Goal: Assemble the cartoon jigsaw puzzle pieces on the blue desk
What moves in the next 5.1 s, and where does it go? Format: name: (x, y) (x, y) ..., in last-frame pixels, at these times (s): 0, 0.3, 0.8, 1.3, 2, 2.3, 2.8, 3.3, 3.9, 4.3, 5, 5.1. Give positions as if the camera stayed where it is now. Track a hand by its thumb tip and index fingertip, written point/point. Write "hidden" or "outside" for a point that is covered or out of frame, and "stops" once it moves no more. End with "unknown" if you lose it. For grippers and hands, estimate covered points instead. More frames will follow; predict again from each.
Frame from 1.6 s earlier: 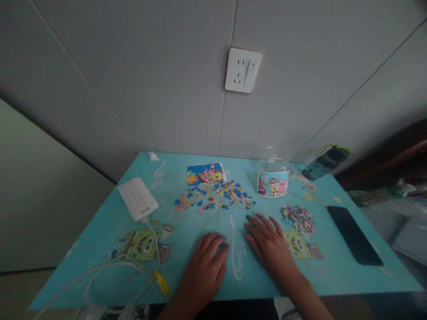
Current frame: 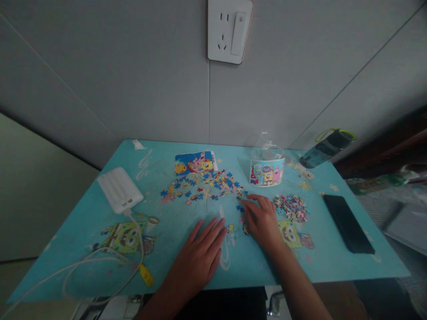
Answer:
yellow puzzle piece: (231, 228) (230, 228) (223, 230) (212, 222) (210, 230) hidden hidden hidden (169, 219) stops
blue puzzle piece: (245, 193) (245, 193) (245, 193) (224, 208) (213, 231) (208, 233) (183, 226) (178, 226) (170, 228) (170, 228) (170, 228) hidden
left hand: (218, 250)/(229, 233) (219, 252)/(232, 236) (217, 250)/(226, 235) (211, 246)/(217, 229) (208, 261)/(214, 241) (207, 260)/(215, 237) (177, 246)/(188, 229) (177, 247)/(187, 228) (171, 247)/(180, 232) (180, 248)/(189, 230) (176, 244)/(180, 227) (176, 245)/(180, 227)
right hand: (247, 210)/(240, 202) (249, 209)/(242, 198) (248, 207)/(243, 205) (234, 221)/(225, 216) (227, 242)/(219, 241) (225, 246)/(214, 243) (223, 224)/(215, 216) (220, 220)/(210, 212) (226, 218)/(218, 211) (223, 219)/(215, 212) (196, 237)/(185, 229) (189, 240)/(177, 233)

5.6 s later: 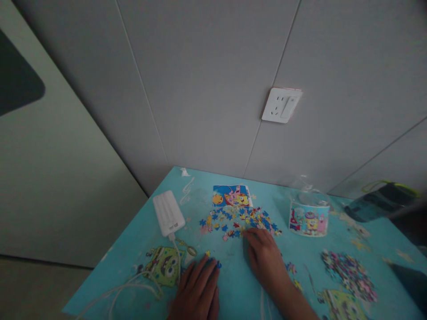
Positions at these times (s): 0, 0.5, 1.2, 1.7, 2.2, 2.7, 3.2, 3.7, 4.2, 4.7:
red multicolored puzzle piece: (226, 237) (226, 237) (227, 236) (236, 251) (241, 254) (241, 254) hidden hidden hidden hidden
blue puzzle piece: hidden hidden hidden hidden hidden hidden hidden (222, 234) (217, 245) (212, 252)
left hand: (213, 288)/(220, 271) (211, 286)/(219, 269) (213, 288)/(220, 269) (212, 289)/(220, 268) (212, 289)/(220, 268) (231, 289)/(236, 270) (252, 301)/(253, 277) (209, 290)/(215, 274) (204, 285)/(212, 268) (207, 288)/(215, 268)
right hand: (253, 245)/(241, 233) (256, 253)/(240, 239) (241, 255)/(229, 240) (253, 267)/(236, 251) (269, 273)/(242, 246) (263, 264)/(242, 244) (278, 274)/(256, 255) (241, 256)/(220, 239) (256, 245)/(238, 226) (236, 265)/(212, 250)

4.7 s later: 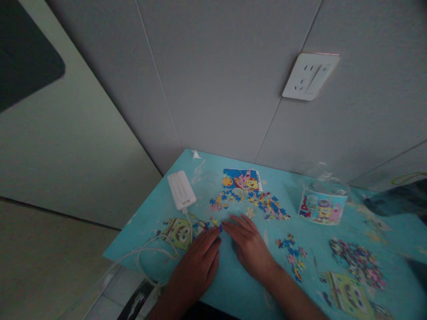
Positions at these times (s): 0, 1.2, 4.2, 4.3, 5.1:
black smartphone: (419, 277) outside outside stops
multicolored puzzle piece: hidden hidden (290, 221) (290, 222) (282, 243)
right hand: (242, 241)/(221, 226) outside (295, 224)/(288, 225) (297, 224)/(291, 225) (289, 241)/(284, 242)

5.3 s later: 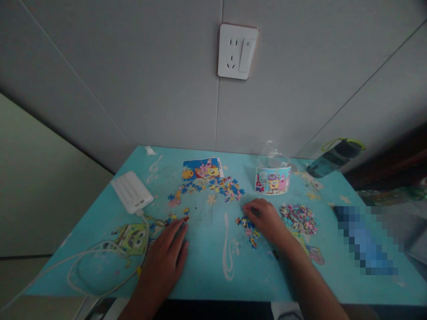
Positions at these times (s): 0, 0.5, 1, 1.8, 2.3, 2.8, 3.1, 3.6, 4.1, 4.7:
blue puzzle piece: hidden (237, 190) (208, 231) (208, 242) hidden hidden hidden hidden hidden hidden
bright blue puzzle piece: hidden hidden hidden hidden (242, 192) (237, 199) (207, 234) (195, 238) (173, 221) (175, 221)
left hand: (186, 245)/(190, 225) (186, 244)/(191, 226) (201, 255)/(203, 232) (208, 248)/(211, 241) (210, 250)/(216, 249) (208, 248)/(213, 238) (204, 245)/(204, 228) (195, 244)/(193, 236) (173, 227)/(173, 217) (174, 227)/(177, 216)
right hand: (246, 210)/(243, 210) (239, 191)/(238, 190) (215, 229)/(210, 228) (240, 217)/(235, 217) (246, 197)/(244, 191) (238, 200)/(239, 200) (210, 233)/(210, 230) (235, 205)/(232, 202) (240, 203)/(240, 201) (246, 211)/(243, 210)

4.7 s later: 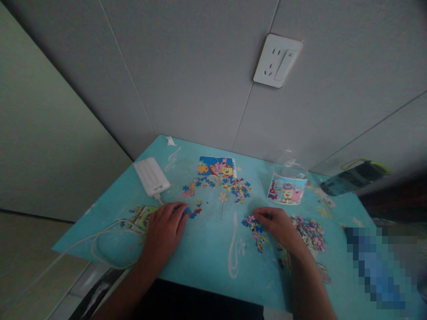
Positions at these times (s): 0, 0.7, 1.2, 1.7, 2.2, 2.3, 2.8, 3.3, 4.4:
blue puzzle piece: hidden (247, 199) (249, 197) (221, 212) (195, 223) stops
left hand: (186, 216)/(189, 207) (190, 217)/(188, 211) (186, 217)/(190, 207) (184, 216)/(191, 206) (188, 220)/(193, 213) (189, 221)/(194, 215) (185, 221)/(189, 214) (214, 231)/(220, 222) (229, 221)/(229, 216)
right hand: (256, 214)/(252, 213) (251, 201)/(250, 198) (253, 199)/(251, 198) (228, 212)/(224, 211) (231, 208)/(228, 205) (240, 205)/(237, 200) (232, 210)/(228, 205) (243, 206)/(240, 201) (244, 207)/(240, 204)

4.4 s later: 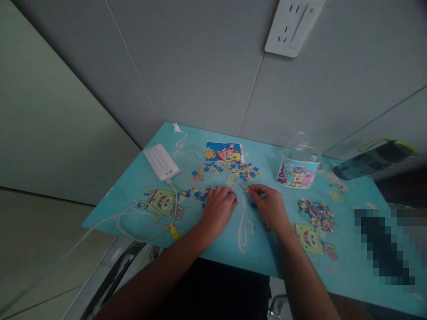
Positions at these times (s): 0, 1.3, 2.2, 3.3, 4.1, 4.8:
yellow patterned puzzle piece: (247, 189) (240, 194) (207, 186) hidden hidden hidden
blue and pink puzzle piece: hidden hidden hidden (229, 190) (236, 193) (242, 196)
left hand: (238, 203)/(237, 200) (237, 196)/(237, 193) (199, 196)/(206, 189) (194, 197)/(199, 191) (196, 199)/(201, 193) (196, 200)/(202, 195)
right hand: (252, 191)/(248, 188) (246, 194)/(244, 192) (261, 195)/(260, 193) (236, 200)/(228, 192) (241, 202)/(236, 199) (250, 193)/(246, 189)

